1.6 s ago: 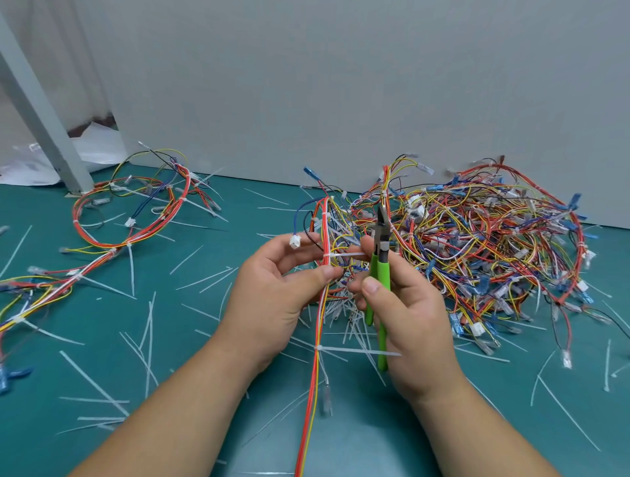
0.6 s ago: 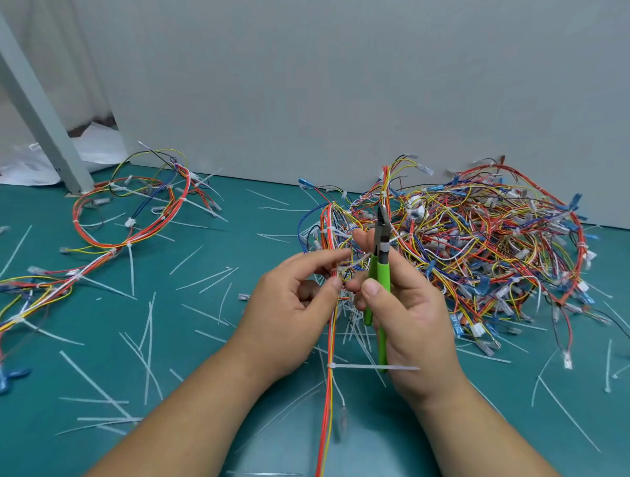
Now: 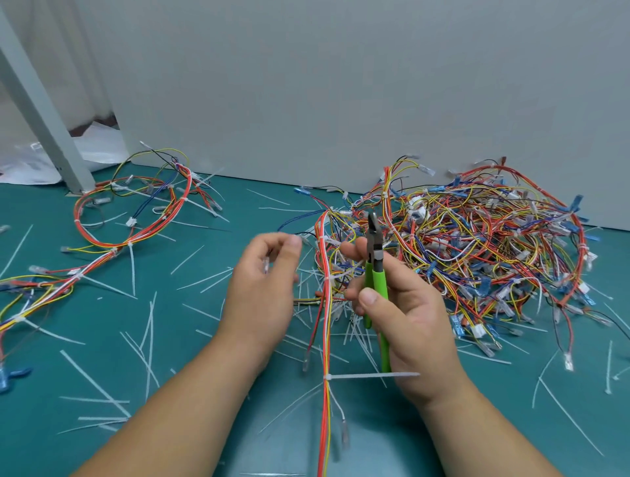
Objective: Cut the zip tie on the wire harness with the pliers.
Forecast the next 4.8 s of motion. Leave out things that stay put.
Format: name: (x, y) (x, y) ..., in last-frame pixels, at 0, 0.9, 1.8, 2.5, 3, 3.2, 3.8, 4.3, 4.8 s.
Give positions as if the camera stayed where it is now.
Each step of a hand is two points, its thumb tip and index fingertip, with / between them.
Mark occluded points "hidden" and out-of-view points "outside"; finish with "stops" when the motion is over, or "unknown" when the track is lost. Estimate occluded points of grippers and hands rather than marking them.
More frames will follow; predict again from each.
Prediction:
green-handled cutting pliers: (377, 276) (371, 283) (346, 295) (342, 297) (343, 296) (343, 294) (341, 295) (347, 291) (350, 286)
red and yellow zip-tied wire harness: (328, 315) (310, 320) (301, 315) (298, 315) (303, 315) (304, 316) (300, 309) (304, 309) (313, 312)
left hand: (295, 237)/(301, 240) (335, 270)/(333, 253) (312, 256)/(319, 253) (313, 253)/(323, 259) (319, 255)/(326, 262) (319, 260)/(329, 266) (312, 252)/(330, 246) (315, 249)/(334, 246) (328, 260)/(342, 254)
right hand: (361, 291)/(355, 244) (346, 296)/(343, 262) (326, 314)/(334, 248) (326, 318)/(330, 255) (325, 320)/(330, 254) (324, 318)/(329, 257) (324, 316)/(328, 263) (335, 309)/(337, 263) (331, 304)/(344, 252)

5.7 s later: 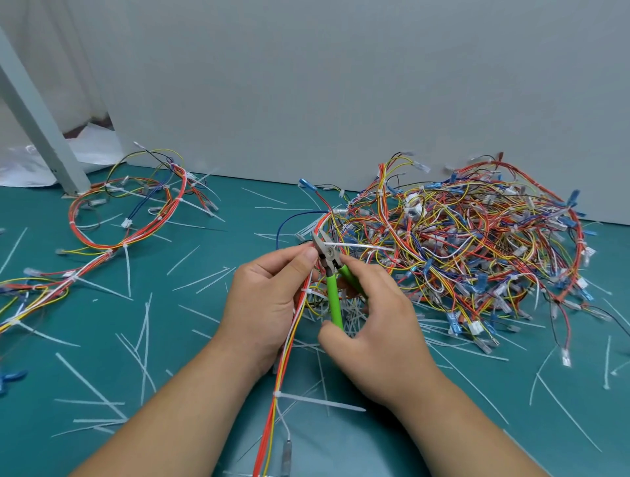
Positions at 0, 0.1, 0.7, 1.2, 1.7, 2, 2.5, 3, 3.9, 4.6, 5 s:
green-handled cutting pliers: (339, 278) (339, 279) (342, 280) (345, 281) (348, 280) (335, 279) (353, 278) (347, 278) (349, 279) (344, 276) (344, 275)
red and yellow zip-tied wire harness: (299, 310) (299, 311) (300, 310) (298, 311) (295, 310) (288, 307) (309, 309) (307, 308) (319, 308) (314, 304) (313, 303)
left hand: (318, 252)/(333, 248) (317, 252)/(330, 247) (313, 253)/(328, 254) (319, 255)/(334, 250) (317, 253)/(328, 252) (306, 249)/(318, 249) (331, 273)/(335, 246) (330, 263)/(333, 237) (334, 274)/(338, 243) (325, 263)/(331, 241) (318, 262)/(330, 242)
right hand: (330, 326)/(336, 257) (329, 322)/(334, 262) (327, 314)/(335, 266) (326, 302)/(340, 257) (336, 300)/(341, 251) (326, 324)/(330, 253) (347, 303)/(341, 259) (339, 307)/(335, 256) (337, 295)/(339, 265) (339, 288)/(333, 264) (339, 281)/(335, 268)

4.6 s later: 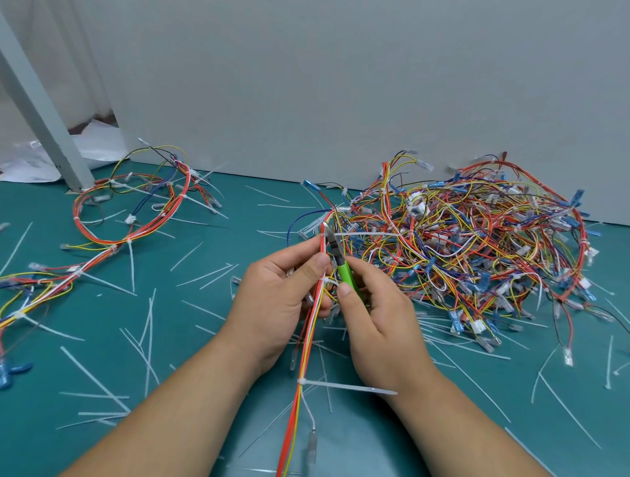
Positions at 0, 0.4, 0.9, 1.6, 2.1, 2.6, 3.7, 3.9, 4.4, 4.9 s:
green-handled cutting pliers: (348, 273) (347, 272) (352, 272) (352, 272) (351, 272) (356, 269) (364, 265) (365, 266) (356, 275) (357, 273)
red and yellow zip-tied wire harness: (317, 301) (317, 299) (315, 301) (313, 300) (307, 300) (308, 300) (304, 298) (301, 297) (309, 301) (314, 301)
left hand: (328, 260)/(335, 238) (322, 259)/(333, 240) (328, 258)/(334, 239) (326, 260)/(334, 240) (318, 255)/(325, 238) (322, 256)/(328, 236) (320, 260)/(321, 236) (316, 257)/(318, 236) (325, 263)/(330, 240) (332, 265)/(339, 247)
right hand: (342, 285)/(336, 261) (342, 278)/(339, 265) (343, 281)/(346, 255) (339, 281)/(340, 259) (335, 285)/(342, 255) (341, 283)/(349, 252) (355, 272)/(359, 246) (343, 279)/(360, 248) (347, 300)/(347, 264) (347, 300)/(356, 253)

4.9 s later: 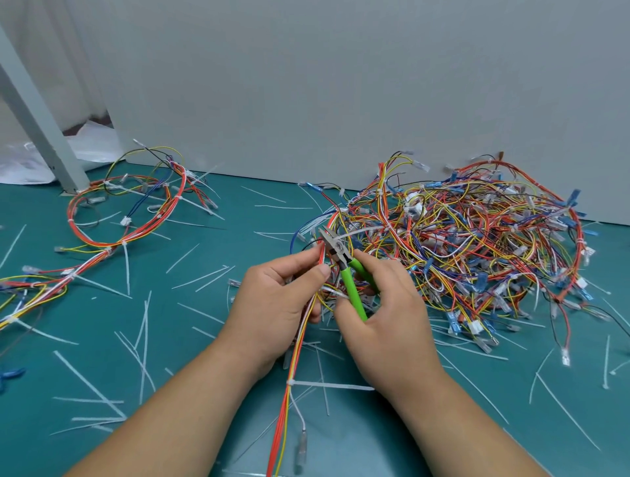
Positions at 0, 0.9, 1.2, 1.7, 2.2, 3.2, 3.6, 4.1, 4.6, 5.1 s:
left hand: (328, 267)/(335, 248) (315, 258)/(329, 237) (325, 261)/(333, 240) (321, 258)/(323, 234) (321, 260)/(327, 237) (321, 260)/(327, 237) (324, 262)/(331, 240) (326, 265)/(332, 241) (335, 272)/(336, 242) (332, 271)/(334, 242)
right hand: (344, 302)/(353, 254) (329, 294)/(341, 257) (331, 288)/(340, 258) (330, 283)/(343, 252) (340, 281)/(360, 247) (340, 282)/(350, 255) (329, 291)/(348, 256) (336, 284)/(344, 285) (333, 287)/(341, 254) (335, 285)/(336, 273)

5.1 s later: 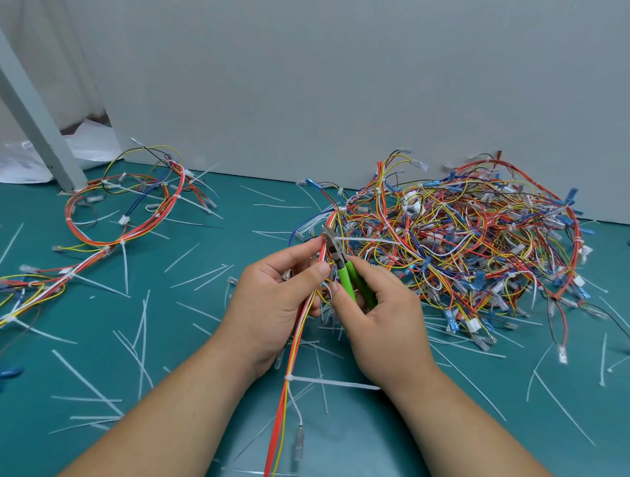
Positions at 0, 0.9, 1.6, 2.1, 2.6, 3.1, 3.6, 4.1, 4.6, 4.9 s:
green-handled cutting pliers: (349, 273) (350, 272) (357, 271) (389, 257) (384, 261) (385, 260) (368, 268) (362, 265) (360, 263) (359, 259)
red and yellow zip-tied wire harness: (308, 300) (307, 300) (317, 297) (378, 268) (360, 277) (353, 273) (338, 290) (321, 286) (313, 279) (309, 278)
left hand: (330, 269)/(332, 241) (329, 267)/(331, 240) (332, 268)/(337, 253) (319, 252)/(332, 247) (362, 306)/(355, 299) (345, 287)/(325, 285) (353, 292)/(351, 263) (336, 276)/(347, 253) (325, 266)/(340, 243) (323, 267)/(337, 242)
right hand: (333, 284)/(334, 272) (333, 283)/(339, 277) (340, 275)/(345, 277) (382, 249)/(361, 266) (375, 254)/(362, 276) (380, 252)/(365, 279) (345, 288)/(352, 265) (333, 288)/(350, 247) (339, 284)/(357, 240) (339, 280)/(357, 242)

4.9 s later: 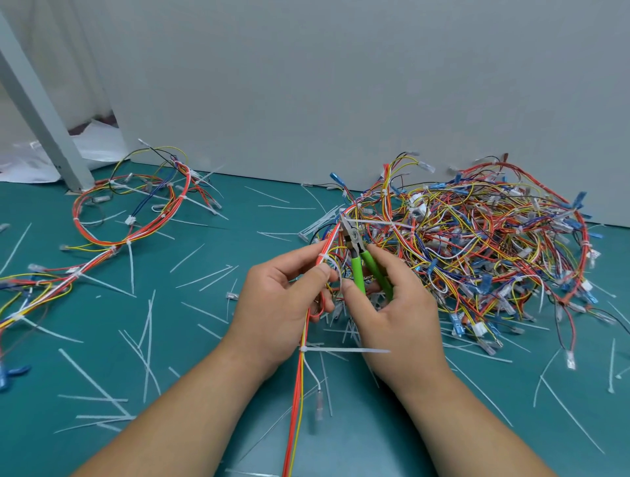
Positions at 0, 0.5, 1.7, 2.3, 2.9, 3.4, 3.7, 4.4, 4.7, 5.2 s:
left hand: (328, 268)/(343, 244) (332, 272)/(347, 246) (337, 279)/(344, 252) (334, 277)/(343, 252) (329, 276)/(343, 255) (328, 273)/(344, 253) (328, 274)/(343, 254) (333, 273)/(345, 249) (337, 276)/(348, 253) (332, 270)/(343, 247)
right hand: (344, 282)/(363, 244) (347, 281)/(367, 245) (353, 277)/(368, 245) (345, 283)/(355, 287) (348, 285)/(354, 261) (342, 282)/(351, 283) (333, 295)/(345, 263) (344, 288)/(352, 289) (338, 286)/(349, 261) (340, 286)/(349, 275)

